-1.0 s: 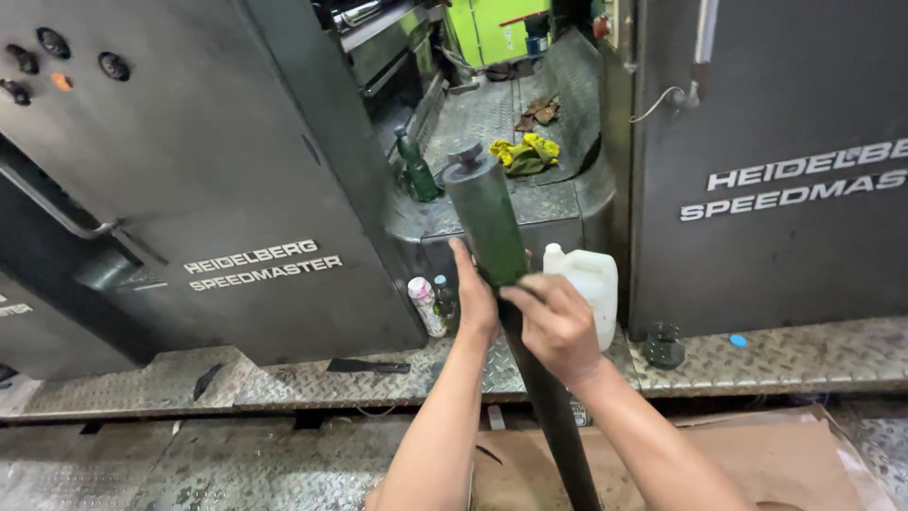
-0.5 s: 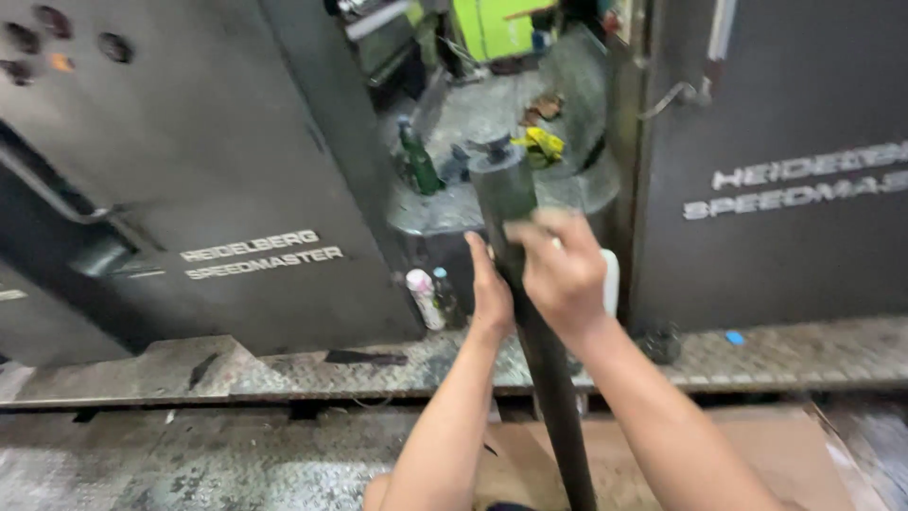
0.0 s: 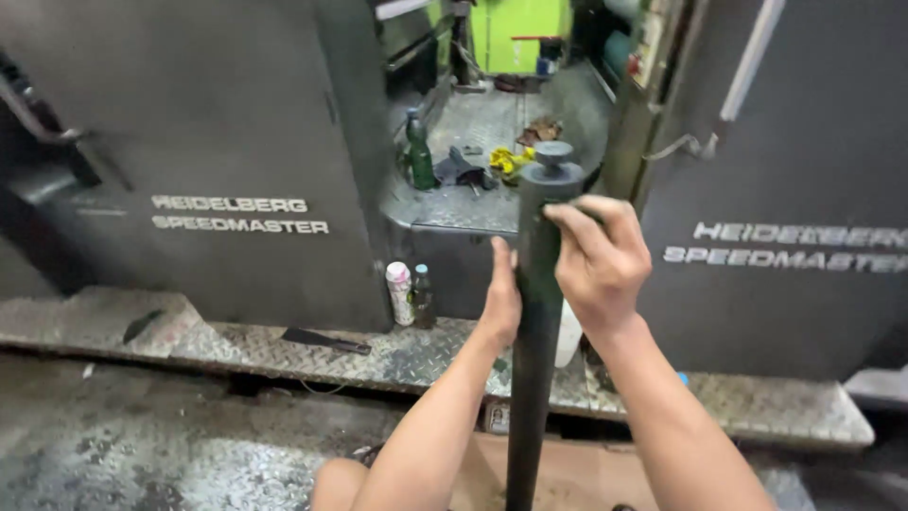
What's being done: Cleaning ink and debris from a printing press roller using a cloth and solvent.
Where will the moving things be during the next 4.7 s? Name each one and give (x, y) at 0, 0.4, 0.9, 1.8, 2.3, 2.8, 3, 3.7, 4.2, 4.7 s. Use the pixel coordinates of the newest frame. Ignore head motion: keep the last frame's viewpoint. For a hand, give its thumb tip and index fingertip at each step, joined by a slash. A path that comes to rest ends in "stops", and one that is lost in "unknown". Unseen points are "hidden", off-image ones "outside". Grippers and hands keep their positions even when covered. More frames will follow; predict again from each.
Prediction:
long dark printing roller: (536, 334) (527, 346) (524, 350) (537, 346) (547, 346) (550, 339) (546, 339) (524, 338) (531, 339) (533, 326)
small dark green scouring pad: (567, 214) (553, 260) (535, 304) (565, 239) (572, 266) (587, 288) (596, 199) (575, 311) (580, 333) (575, 288)
left hand: (503, 235)/(544, 240) (504, 250)/(529, 251) (516, 250)/(552, 264) (509, 265)/(540, 265) (515, 249)/(524, 246) (524, 255)/(538, 245) (514, 259)/(539, 250) (485, 261)/(504, 257) (495, 276)/(519, 268) (505, 277)/(526, 266)
right hand: (567, 221)/(547, 224) (556, 273)/(538, 268) (553, 296)/(532, 293) (564, 247)/(545, 248) (566, 270)/(547, 271) (579, 277)/(567, 282) (581, 211)/(571, 212) (562, 307)/(566, 299) (579, 329)/(568, 326) (571, 289)/(569, 286)

